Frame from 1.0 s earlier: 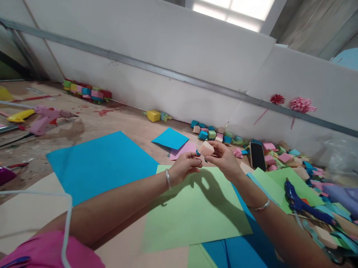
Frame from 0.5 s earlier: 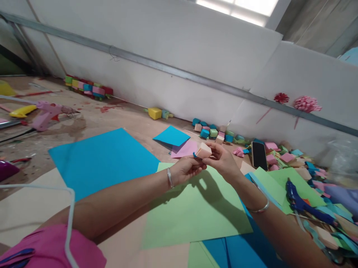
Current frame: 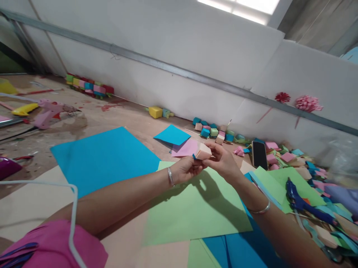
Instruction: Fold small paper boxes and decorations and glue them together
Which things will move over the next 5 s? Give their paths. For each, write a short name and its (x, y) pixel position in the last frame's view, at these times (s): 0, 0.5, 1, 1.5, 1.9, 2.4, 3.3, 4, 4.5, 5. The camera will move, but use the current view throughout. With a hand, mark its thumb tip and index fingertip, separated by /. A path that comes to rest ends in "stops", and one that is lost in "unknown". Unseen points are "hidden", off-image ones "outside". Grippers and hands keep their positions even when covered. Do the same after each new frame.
small peach paper box: (203, 152) (203, 153) (215, 139) (214, 130) (197, 113) (197, 119) (196, 128) (214, 154) stops
right hand: (203, 162)/(203, 145) (203, 164)/(203, 146) (213, 145)/(214, 134) (212, 134)/(214, 126) (196, 114)/(198, 110) unknown

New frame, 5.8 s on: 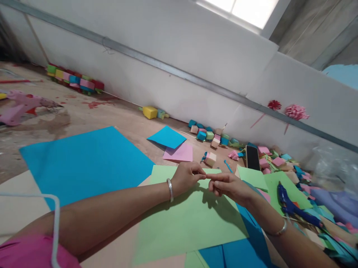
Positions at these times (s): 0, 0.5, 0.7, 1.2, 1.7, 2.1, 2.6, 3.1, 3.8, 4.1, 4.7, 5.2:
small peach paper box: (210, 159) (210, 159) (210, 159) (210, 159) (210, 159) (210, 159) (210, 155) (204, 150) (197, 136) (194, 131) (194, 132) (193, 128)
left hand: (206, 177)/(206, 179) (201, 168)/(200, 176) (206, 173)/(207, 170) (205, 178)/(202, 180) (205, 180)/(201, 182) (201, 169)/(197, 173) (203, 176)/(200, 177) (203, 177)/(201, 178) stops
right hand: (214, 185)/(203, 178) (235, 152)/(229, 150) (211, 173)/(205, 172) (207, 178)/(206, 181) (205, 180)/(205, 183) (211, 168)/(205, 169) (211, 162)/(206, 157) (201, 139)/(204, 147) unknown

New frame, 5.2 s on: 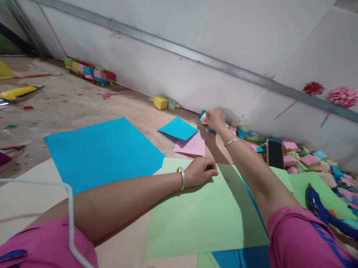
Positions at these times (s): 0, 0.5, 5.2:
small creased pink paper square: (191, 145) (191, 145) (267, 260)
left hand: (217, 174)/(215, 175) (218, 175)/(214, 177) outside
right hand: (205, 120)/(206, 120) (200, 120)/(201, 117) outside/(252, 261)

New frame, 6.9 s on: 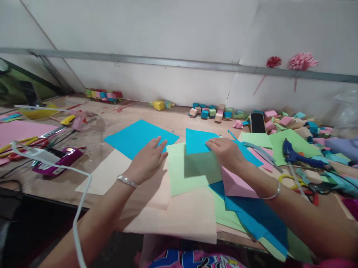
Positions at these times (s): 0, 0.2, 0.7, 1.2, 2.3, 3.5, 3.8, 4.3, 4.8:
small creased blue paper square: (201, 142) (192, 154) (199, 156) (194, 158) (198, 147) (208, 152) (214, 147) (215, 148) (217, 147)
left hand: (166, 152)/(166, 142) (176, 135)/(177, 129) (188, 135)/(190, 138) (190, 146)/(193, 142) (191, 141)/(194, 141) (201, 155)/(204, 145) (202, 154)/(204, 154) (202, 155)/(201, 161) (200, 151)/(201, 154)
right hand: (215, 149)/(208, 147) (206, 157)/(198, 156) (214, 152)/(205, 147) (205, 163)/(198, 163) (210, 147)/(214, 149) (214, 143)/(211, 144) (223, 135)/(221, 137) (226, 134)/(224, 135) (227, 135)/(225, 135)

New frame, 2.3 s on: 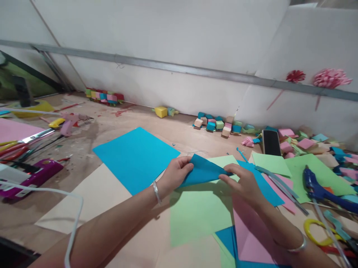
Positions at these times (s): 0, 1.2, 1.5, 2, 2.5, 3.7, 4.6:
small creased blue paper square: (204, 171) (217, 183) (225, 176) (227, 177) (229, 177) (216, 185) (228, 190)
left hand: (197, 164)/(200, 164) (208, 187)/(213, 171) (210, 185)/(211, 183) (210, 187)/(208, 193) (208, 181)/(208, 185) (201, 187)/(208, 178) (219, 188)/(226, 183)
right hand: (220, 175)/(223, 176) (229, 178)/(225, 180) (240, 166)/(237, 167) (242, 162)/(238, 162) (245, 166)/(242, 165) (223, 171)/(223, 174) (222, 172)/(224, 174)

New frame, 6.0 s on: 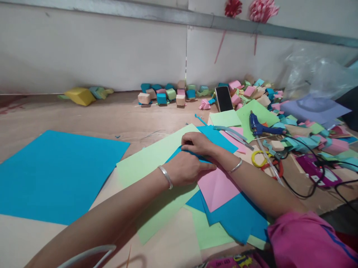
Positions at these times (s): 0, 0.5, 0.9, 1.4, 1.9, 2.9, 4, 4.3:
small creased blue paper square: (187, 154) (181, 156) (180, 158) (181, 164) (179, 165) (159, 153) (156, 162) (154, 168)
left hand: (200, 170)/(217, 167) (201, 174)/(208, 167) (200, 187)/(204, 170) (169, 192)/(163, 189) (153, 186)/(138, 199) (144, 171)/(137, 154) (126, 181)/(124, 160) (136, 173)/(141, 171)
right hand: (183, 147)/(185, 148) (182, 147)/(183, 148) (181, 146)/(183, 146) (182, 147)/(183, 147) (182, 147)/(183, 149) (177, 150)/(176, 147) (172, 159)/(175, 162) (169, 160)/(170, 161)

